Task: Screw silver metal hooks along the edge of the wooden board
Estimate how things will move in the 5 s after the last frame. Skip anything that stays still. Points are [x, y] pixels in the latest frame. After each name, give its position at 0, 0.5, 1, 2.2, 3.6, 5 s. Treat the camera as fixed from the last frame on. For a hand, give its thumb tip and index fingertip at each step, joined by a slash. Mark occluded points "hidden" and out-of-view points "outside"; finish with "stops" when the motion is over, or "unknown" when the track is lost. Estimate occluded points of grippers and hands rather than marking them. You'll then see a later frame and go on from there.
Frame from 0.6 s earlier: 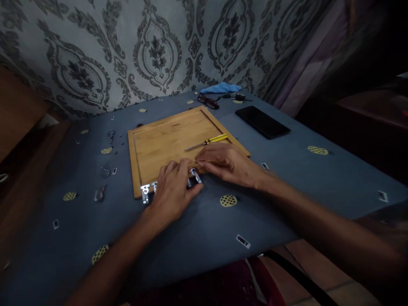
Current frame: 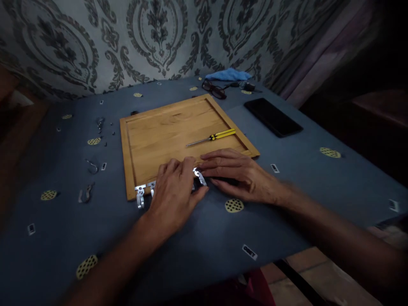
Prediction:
left hand: [201, 184]/[198, 168] [200, 182]/[200, 164] [198, 181]/[200, 162] [199, 183]/[200, 165] [199, 183]/[199, 164] [70, 163]/[84, 155]
right hand: [211, 182]/[196, 175] [211, 185]/[201, 182] [212, 186]/[204, 185] [214, 187]/[204, 186] [213, 187]/[205, 185] [209, 186]/[197, 186]

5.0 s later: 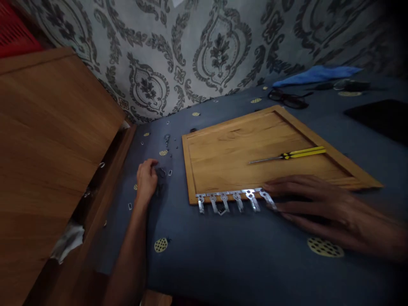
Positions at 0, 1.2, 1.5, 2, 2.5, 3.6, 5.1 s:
left hand: [152, 169]/[158, 164] [174, 167]/[172, 159] unknown
right hand: [282, 215]/[265, 211] [283, 217]/[265, 211] [283, 217]/[266, 212] [284, 217]/[267, 211] [287, 218]/[269, 213] [290, 222]/[271, 214] [289, 208]/[271, 202]

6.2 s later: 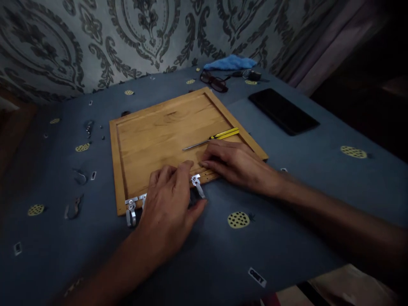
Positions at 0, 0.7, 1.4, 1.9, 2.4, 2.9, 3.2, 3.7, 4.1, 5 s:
right hand: [203, 161]/[207, 166] [199, 167]/[205, 177] [199, 169]/[199, 176] [199, 168]/[195, 169] [199, 181]/[198, 181] [199, 182]/[193, 181] [200, 182]/[190, 181] [201, 182]/[192, 182] [203, 184]/[191, 184] [202, 183]/[187, 183]

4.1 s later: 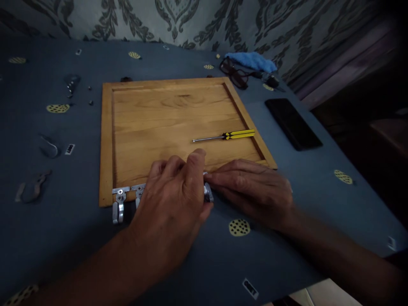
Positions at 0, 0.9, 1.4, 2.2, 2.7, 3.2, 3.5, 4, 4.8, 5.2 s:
yellow and black screwdriver: [226, 136] [226, 136] [226, 136] [226, 136] [226, 136] [226, 136] [225, 136] [291, 109] [354, 147] [347, 157]
left hand: [200, 194]/[210, 157] [199, 195]/[210, 161] [199, 192]/[209, 161] [199, 195]/[208, 164] [204, 195]/[205, 157] [202, 197]/[203, 160] [201, 198]/[202, 160] [201, 198]/[202, 163] stops
right hand: [213, 184]/[202, 182] [212, 183]/[200, 181] [211, 186]/[196, 182] [211, 194]/[210, 197] [209, 197]/[212, 207] [234, 152]/[226, 151] [230, 138]/[221, 130] [286, 106]/[299, 88] unknown

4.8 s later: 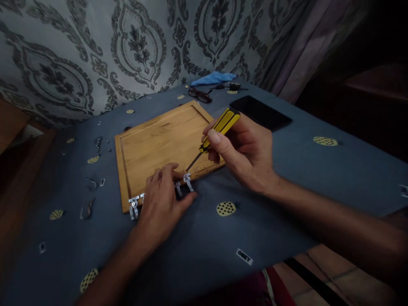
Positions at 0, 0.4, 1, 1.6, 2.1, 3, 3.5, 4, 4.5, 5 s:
yellow and black screwdriver: [213, 138] [210, 143] [206, 147] [204, 154] [197, 151] [180, 152] [170, 150] [172, 155] [175, 158] [174, 159]
right hand: [206, 133]/[202, 138] [200, 142]/[203, 148] [193, 148]/[201, 155] [191, 166]/[198, 165] [189, 161]/[189, 158] [173, 167]/[193, 160] [166, 160]/[179, 161] [171, 168]/[174, 166] [170, 170]/[180, 162] [161, 172]/[170, 160]

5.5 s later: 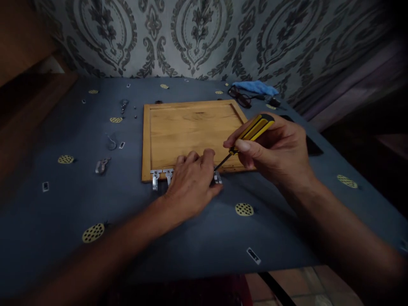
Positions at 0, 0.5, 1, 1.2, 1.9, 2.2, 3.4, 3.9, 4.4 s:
yellow and black screwdriver: [245, 140] [247, 141] [247, 143] [242, 141] [252, 136] [248, 138] [245, 142] [252, 135] [246, 138]
right hand: [231, 143]/[239, 139] [234, 142]/[236, 140] [231, 145]/[236, 145] [233, 146]/[228, 141] [236, 136]/[244, 140] [225, 143]/[241, 143] [230, 149]/[233, 145] [234, 136]/[239, 137] [222, 148]/[235, 144]

